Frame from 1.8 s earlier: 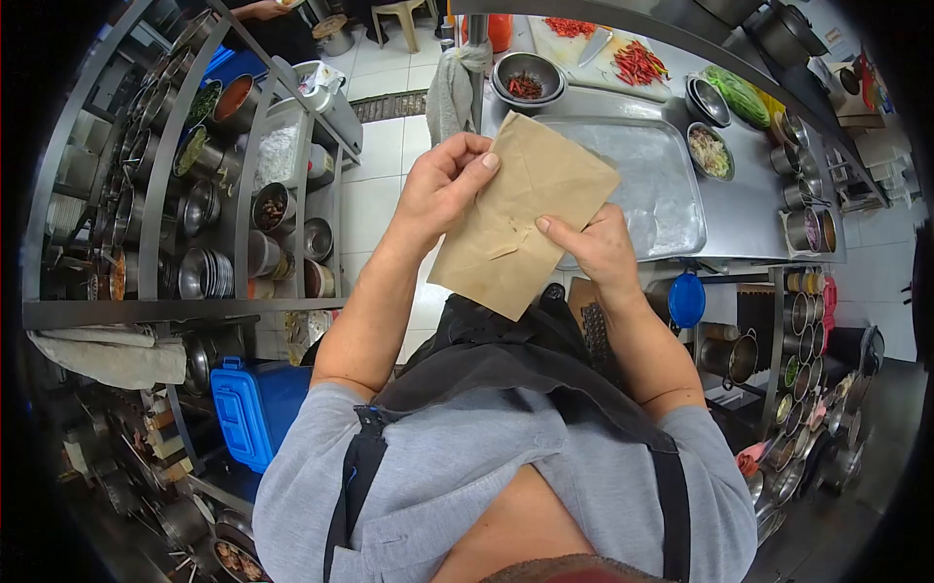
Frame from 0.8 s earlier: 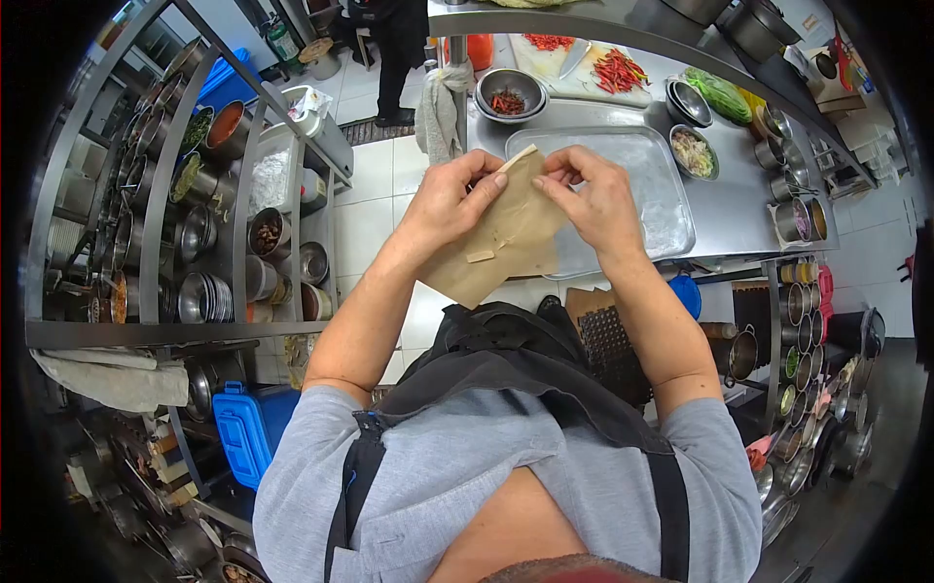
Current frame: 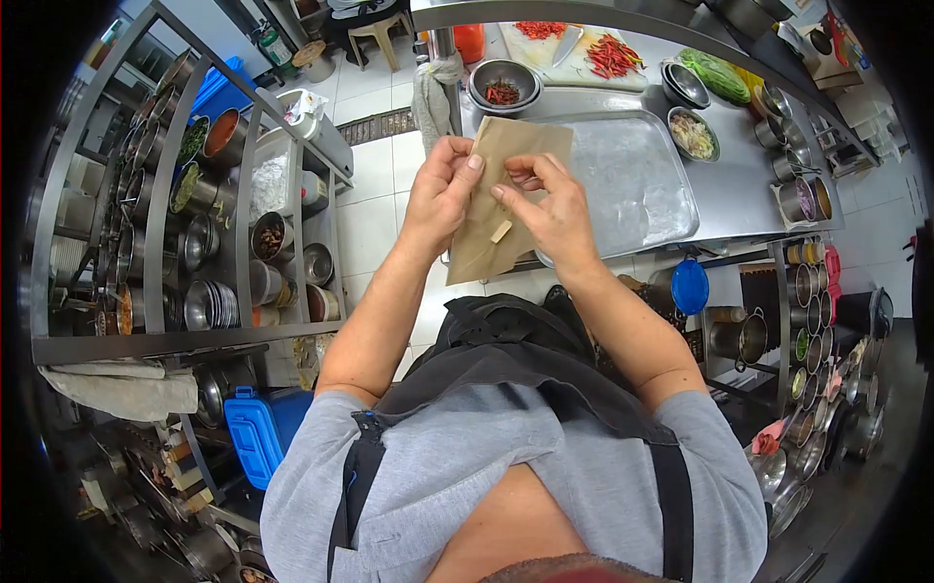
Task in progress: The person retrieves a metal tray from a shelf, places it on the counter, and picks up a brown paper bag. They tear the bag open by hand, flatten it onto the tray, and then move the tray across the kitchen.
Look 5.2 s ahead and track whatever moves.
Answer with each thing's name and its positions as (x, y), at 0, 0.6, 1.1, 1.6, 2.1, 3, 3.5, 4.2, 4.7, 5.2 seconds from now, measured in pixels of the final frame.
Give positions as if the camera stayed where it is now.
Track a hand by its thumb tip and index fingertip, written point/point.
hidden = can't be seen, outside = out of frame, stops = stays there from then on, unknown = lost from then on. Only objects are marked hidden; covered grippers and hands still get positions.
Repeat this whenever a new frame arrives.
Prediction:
brown paper bag: (504, 197) (513, 202) (530, 191) (541, 183) (549, 187) (553, 199) (555, 206) (556, 203) (552, 200) (549, 199)
left hand: (481, 155)/(484, 148) (480, 159)/(481, 154) (488, 160)/(466, 141) (527, 200)/(525, 195) (531, 197)/(521, 189) (531, 198)/(524, 195) (546, 209)/(539, 196) (541, 204)/(535, 203) (537, 199)/(532, 196) (536, 202)/(526, 204)
right hand: (499, 188)/(513, 164) (512, 201)/(520, 189) (553, 217)/(542, 211) (552, 204)/(542, 199) (547, 208)/(543, 206) (553, 200)/(550, 200) (559, 211)/(557, 210) (568, 210)/(560, 205) (566, 205)/(555, 200) (556, 201)/(549, 194)

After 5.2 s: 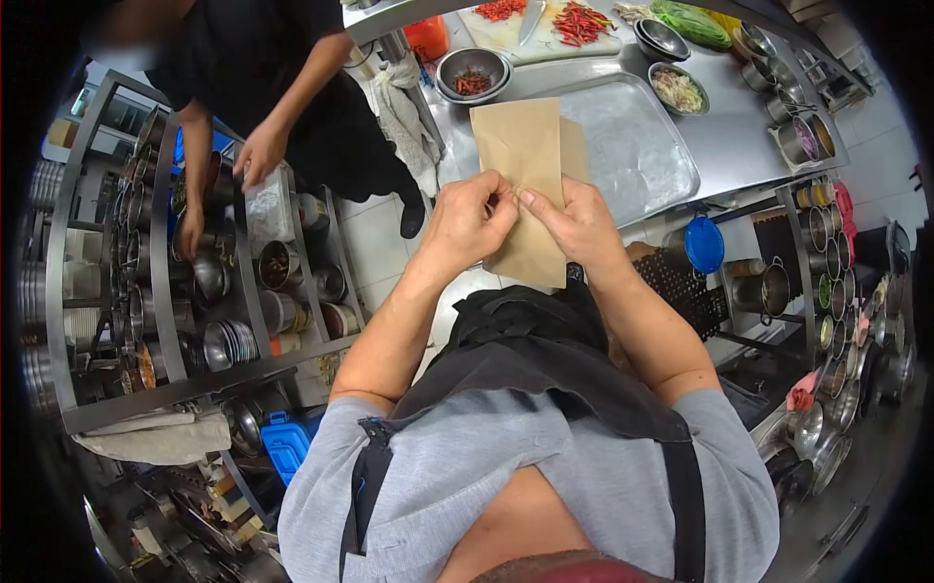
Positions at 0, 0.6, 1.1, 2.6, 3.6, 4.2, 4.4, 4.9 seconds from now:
brown paper bag: (524, 188) (525, 187) (532, 180) (566, 177) (572, 187) (586, 197) (584, 197) (592, 200)
left hand: (511, 195)/(501, 198) (501, 188)/(499, 195) (476, 178)/(477, 184) (534, 170)/(537, 162) (538, 163)/(538, 153) (547, 172)/(536, 170) (550, 172)/(541, 162) (562, 171)/(557, 157)
right hand: (530, 190)/(525, 183) (538, 187)/(527, 177) (548, 178)/(536, 169) (563, 177)/(554, 156) (565, 196)/(559, 167) (587, 209)/(577, 180) (582, 210)/(571, 179) (578, 210)/(572, 178)

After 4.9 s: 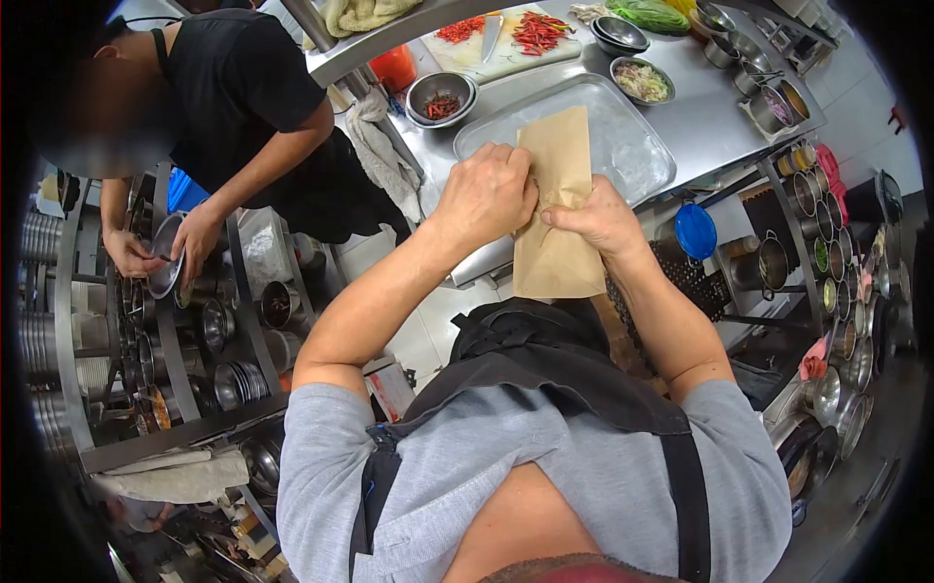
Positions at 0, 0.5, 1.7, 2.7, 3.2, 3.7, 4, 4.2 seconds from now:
brown paper bag: (558, 201) (575, 219) (546, 229) (494, 208) (517, 213) (522, 226) (522, 244) (524, 251)
left hand: (526, 178)/(518, 166) (546, 184)/(538, 173) (528, 196)/(523, 179) (471, 180)/(456, 139) (489, 216)/(496, 201) (488, 240)/(497, 230) (500, 267)/(492, 259) (505, 277)/(499, 268)
right hand: (544, 212)/(535, 184) (570, 226)/(558, 202) (550, 203)/(553, 177) (547, 167)/(549, 158) (529, 203)/(517, 195) (536, 214)/(527, 209) (534, 235)/(536, 232) (538, 239)/(536, 239)

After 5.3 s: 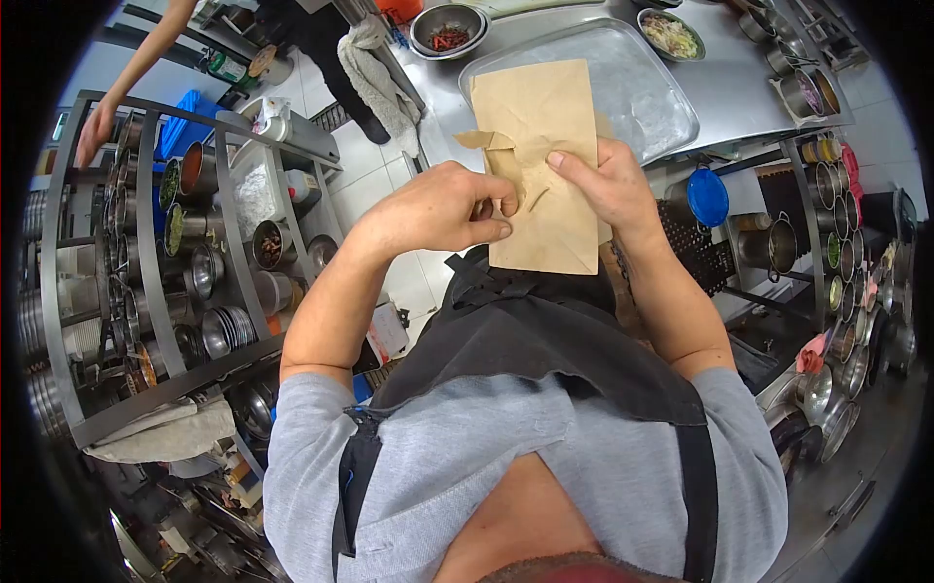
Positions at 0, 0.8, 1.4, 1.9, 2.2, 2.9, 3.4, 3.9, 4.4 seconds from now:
brown paper bag: (537, 168) (542, 196) (537, 192) (543, 175) (530, 183) (551, 192) (545, 162) (524, 144) (523, 164)
left hand: (504, 232)/(502, 213) (521, 253)/(510, 247) (495, 254)/(486, 245) (473, 227)/(467, 222) (471, 165)/(463, 135) (510, 147)/(517, 129) (516, 125)/(493, 83) (489, 109)/(470, 70) (502, 126)/(493, 74)
right hand: (554, 154)/(539, 150) (555, 187)/(549, 181) (548, 183)/(542, 180) (569, 155)/(560, 152) (547, 162)/(541, 160) (562, 160)/(552, 154) (561, 156)/(554, 141) (595, 98)/(616, 75) (519, 127)/(522, 113)

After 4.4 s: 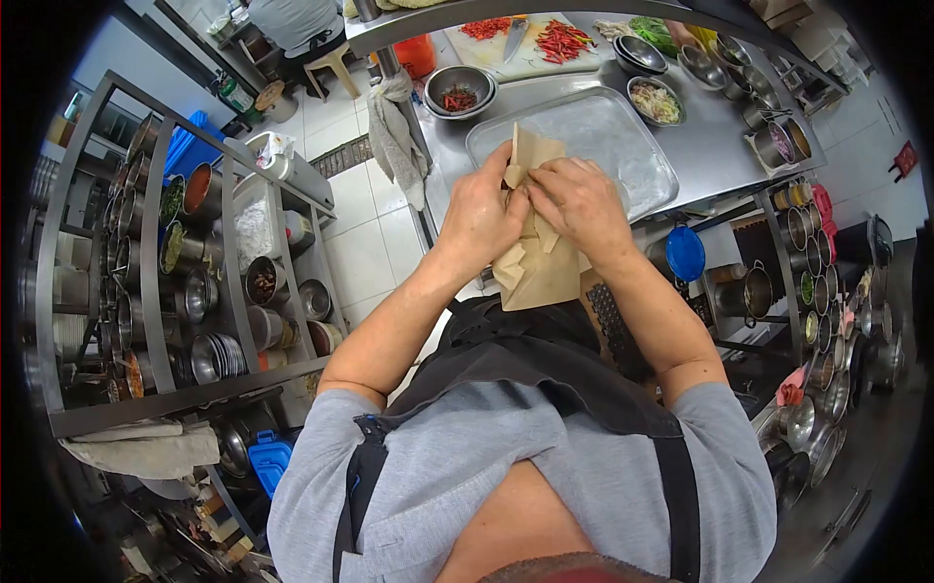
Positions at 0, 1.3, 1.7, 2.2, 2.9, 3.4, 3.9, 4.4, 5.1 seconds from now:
brown paper bag: (536, 220) (540, 215) (526, 210) (520, 205) (515, 180) (517, 181) (526, 185) (536, 183) (534, 183)
left hand: (520, 186)/(516, 141) (506, 186)/(503, 145) (496, 179)/(490, 130) (500, 165)/(506, 105) (492, 135)/(490, 120) (493, 141)/(487, 135) (491, 147)/(486, 146) (497, 152)/(492, 146) (483, 153)/(483, 158)
right hand: (534, 188)/(537, 176) (533, 167)/(539, 165) (525, 166)/(535, 161) (519, 168)/(529, 163) (517, 162)/(527, 139) (521, 159)/(523, 154) (522, 167)/(525, 160) stops

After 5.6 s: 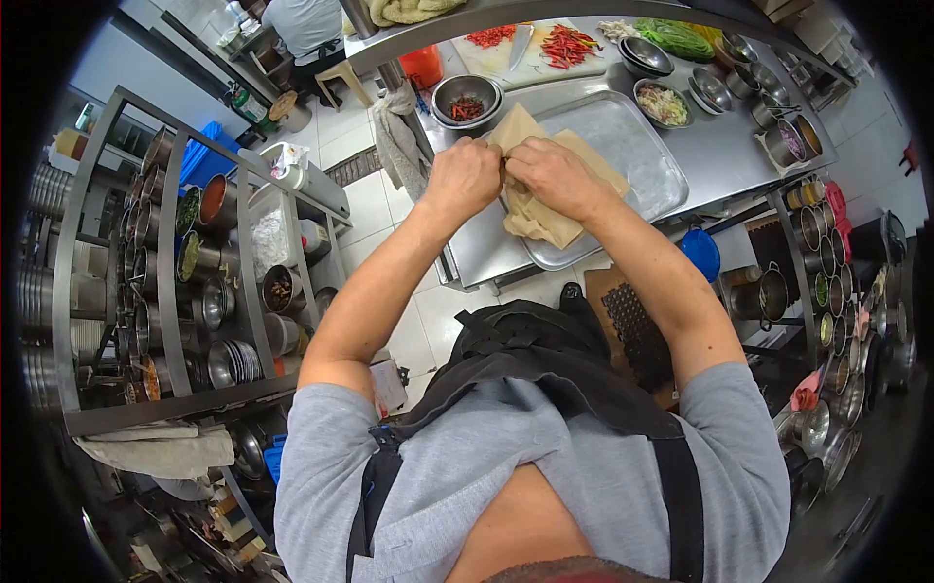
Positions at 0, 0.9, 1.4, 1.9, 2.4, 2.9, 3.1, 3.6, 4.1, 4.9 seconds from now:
brown paper bag: (543, 176) (529, 174) (495, 196) (397, 254) (368, 275) (382, 267) (378, 266) (377, 252) (383, 269) (359, 274)
left hand: (494, 157)/(489, 159) (494, 144)/(473, 134) (469, 174)/(453, 146) (378, 238)/(360, 221) (348, 269)/(323, 249) (360, 264)/(333, 244) (355, 265)/(334, 248) (338, 252)/(321, 236) (351, 363)/(337, 368) (370, 280)/(376, 270)
right hand: (521, 178)/(516, 172) (545, 158)/(544, 150) (507, 184)/(510, 179) (407, 238)/(409, 233) (367, 266)/(370, 251) (389, 238)/(395, 236) (402, 221)/(407, 218) (419, 181)/(426, 182) (381, 223)/(387, 219) (361, 255)/(350, 234)

